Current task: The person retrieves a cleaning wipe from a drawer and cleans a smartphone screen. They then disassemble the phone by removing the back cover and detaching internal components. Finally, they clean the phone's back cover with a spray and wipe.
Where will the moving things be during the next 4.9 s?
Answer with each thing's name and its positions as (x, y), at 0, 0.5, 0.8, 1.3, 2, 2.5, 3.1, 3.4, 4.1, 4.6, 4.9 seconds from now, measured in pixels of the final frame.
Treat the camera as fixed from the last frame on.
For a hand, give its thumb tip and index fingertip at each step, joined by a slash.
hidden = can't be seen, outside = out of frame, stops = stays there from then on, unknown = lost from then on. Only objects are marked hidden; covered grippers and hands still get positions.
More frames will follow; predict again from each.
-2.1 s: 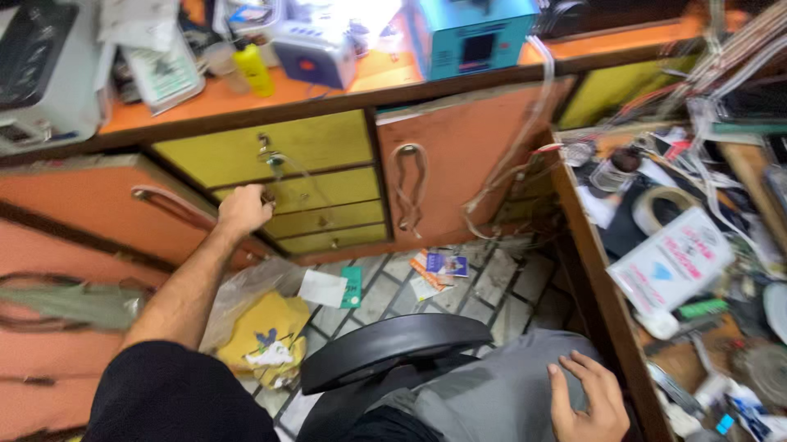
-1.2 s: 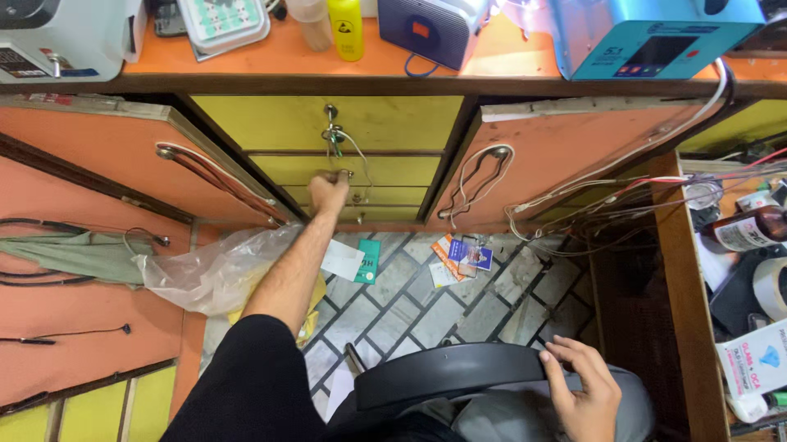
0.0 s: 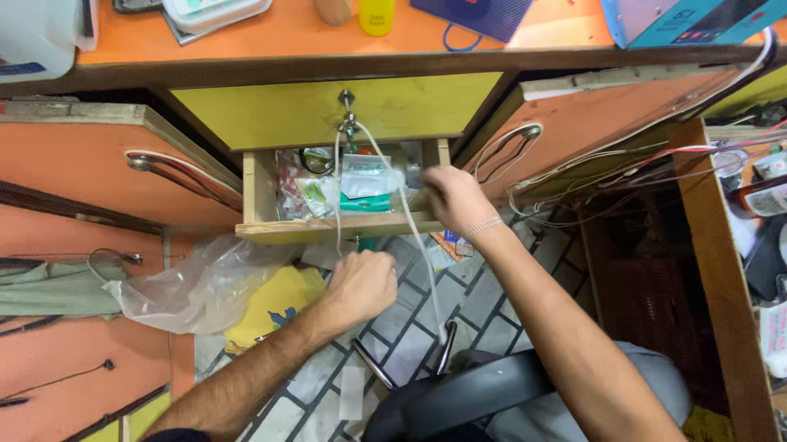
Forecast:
yellow wooden drawer: (344, 215) (358, 232) (359, 221) (381, 185) hidden hidden hidden hidden hidden hidden hidden
clear plastic bag of white wipes: (391, 180) (422, 200) (507, 196) (655, 275) (738, 423) outside outside outside outside outside outside
left hand: (389, 275)/(383, 279) (419, 256)/(413, 259) (408, 229)/(406, 230) (405, 191)/(385, 197) outside outside outside outside outside outside outside
right hand: (431, 193)/(426, 183) (432, 184)/(439, 172) (563, 190)/(558, 174) outside outside outside outside outside outside outside outside

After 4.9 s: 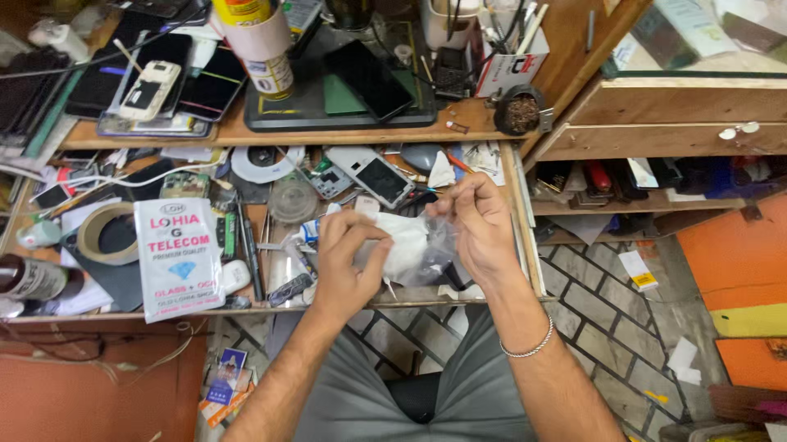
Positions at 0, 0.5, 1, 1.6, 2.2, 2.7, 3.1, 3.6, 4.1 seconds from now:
clear plastic bag of white wipes: (408, 247) (377, 221) (360, 217) (364, 220) (354, 217) (345, 223) (319, 224) outside hidden
small white cleaning wipe: hidden hidden hidden hidden hidden hidden (398, 201) (419, 191) (438, 206)
left hand: (386, 241)/(379, 236) (370, 227)/(364, 210) (350, 223)/(358, 215) (338, 224)/(359, 226) (344, 220)/(351, 218) (352, 226)/(346, 206) (301, 235)/(294, 212) outside outside
right hand: (467, 189)/(459, 194) (428, 170)/(438, 148) (366, 223)/(372, 215) (366, 224)/(376, 221) (375, 218)/(374, 213) (371, 216)/(369, 210) (395, 185)/(399, 176) (421, 179)/(421, 167) (445, 203)/(447, 185)

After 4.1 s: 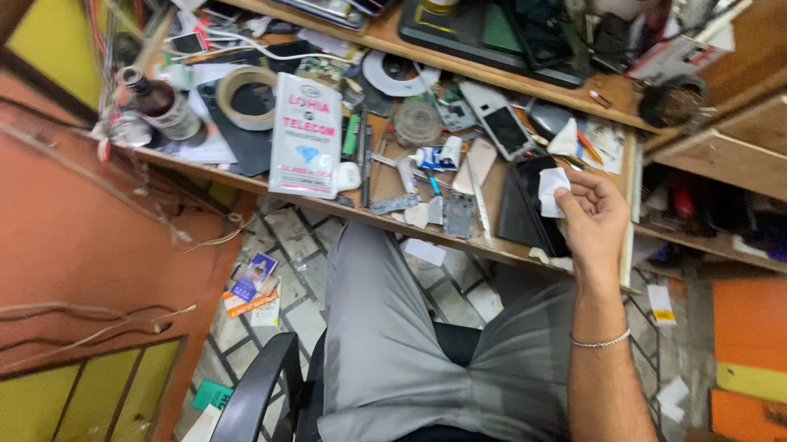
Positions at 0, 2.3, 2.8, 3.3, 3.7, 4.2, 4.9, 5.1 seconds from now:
small white cleaning wipe: (552, 192) (598, 185) (612, 225) (572, 214) (467, 230) (298, 153) stops
black smartphone: (531, 209) (531, 209) (531, 209) (531, 209) (531, 209) (547, 217) (542, 221) (538, 226)
left hand: (89, 419)/(90, 409) outside unknown
right hand: (562, 191)/(570, 175) (612, 192)/(624, 178) (619, 223)/(626, 207) (579, 225)/(592, 208) (494, 229)/(501, 198) (559, 222)/(570, 206) (528, 240)/(565, 208) (527, 245)/(562, 216)

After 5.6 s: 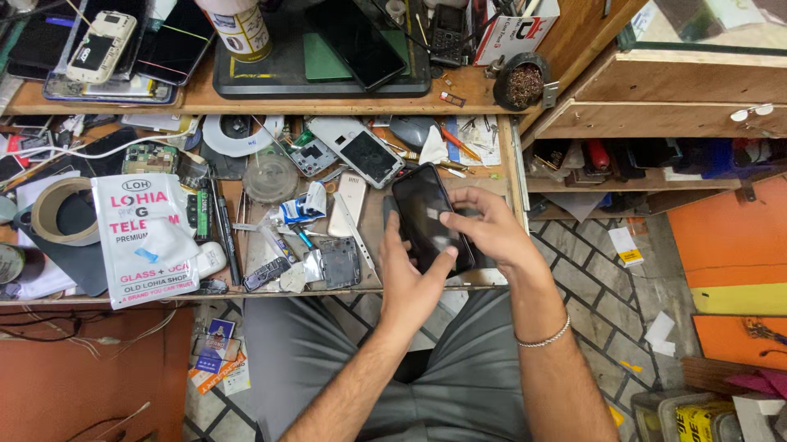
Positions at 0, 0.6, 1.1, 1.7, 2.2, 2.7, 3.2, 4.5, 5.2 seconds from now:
black smartphone: (432, 221) (435, 211) (427, 219) (410, 211) (408, 204) (409, 202) (406, 202) (431, 210) (435, 221)
left hand: (454, 255)/(392, 215) (468, 265)/(393, 185) (385, 204)/(442, 204) (372, 192)/(432, 191) (369, 186)/(426, 182) (372, 188)/(420, 186) (371, 187)/(420, 182) (458, 236)/(392, 171) (439, 225)/(436, 190)
right hand: (444, 219)/(443, 200) (457, 225)/(467, 203) (462, 237)/(465, 218) (474, 225)/(485, 184) (441, 240)/(452, 213) (402, 271)/(406, 225) (454, 237)/(452, 212) (462, 225)/(471, 195) (437, 259)/(451, 201)

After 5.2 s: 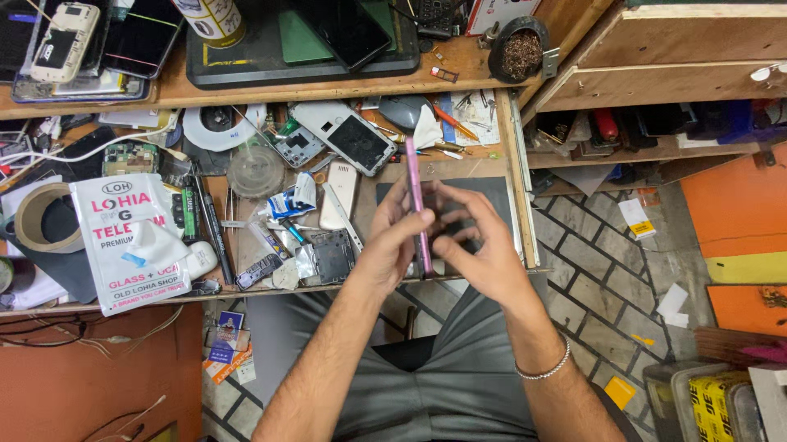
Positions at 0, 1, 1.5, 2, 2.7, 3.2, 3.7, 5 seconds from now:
black smartphone: (425, 209) (416, 193) (436, 212) (433, 213) (424, 197) (417, 198) (429, 200) (428, 205)
purple phone back cover: (417, 206) (393, 203) (408, 222) (415, 232) (336, 226) (281, 216) stops
left hand: (430, 213)/(427, 175) (403, 187)/(405, 169) (420, 225)/(418, 173) (430, 236)/(412, 176) (316, 207)/(313, 191) (381, 204)/(366, 170) (392, 177)/(447, 189) (409, 181)/(449, 191)
right hand: (429, 249)/(442, 187) (418, 254)/(418, 208) (428, 199)/(431, 189) (437, 209)/(426, 190) (433, 220)/(427, 195) (428, 221)/(421, 193) (437, 184)/(444, 172) (447, 193)/(454, 185)

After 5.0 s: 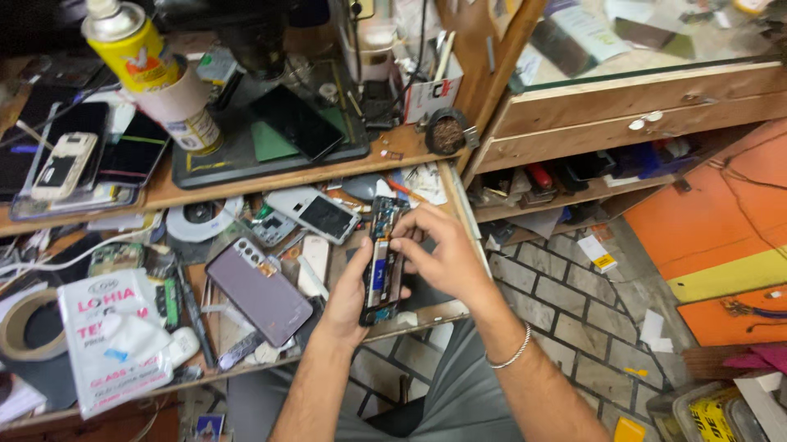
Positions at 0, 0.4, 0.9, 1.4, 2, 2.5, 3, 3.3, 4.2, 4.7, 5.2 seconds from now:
black smartphone: (382, 260) (381, 271) (359, 233) (357, 234) (360, 235) (361, 237) (368, 236) (361, 233) (368, 230) (363, 233) (353, 233)
left hand: (364, 243)/(400, 248) (365, 244)/(400, 252) (319, 215)/(360, 208) (326, 213)/(367, 201) (335, 211)/(368, 208) (334, 212)/(371, 212) (343, 215)/(372, 210) (348, 219)/(364, 203) (363, 229)/(366, 208) (353, 226)/(366, 208) (329, 225)/(362, 206)
right hand: (395, 248)/(400, 240) (393, 247)/(403, 239) (393, 273)/(403, 264) (394, 273)/(405, 250) (384, 283)/(381, 271) (389, 275)/(390, 256) (398, 280)/(392, 268) (395, 277)/(394, 249) (386, 280)/(385, 238) (397, 274)/(390, 235) (391, 287)/(401, 259)

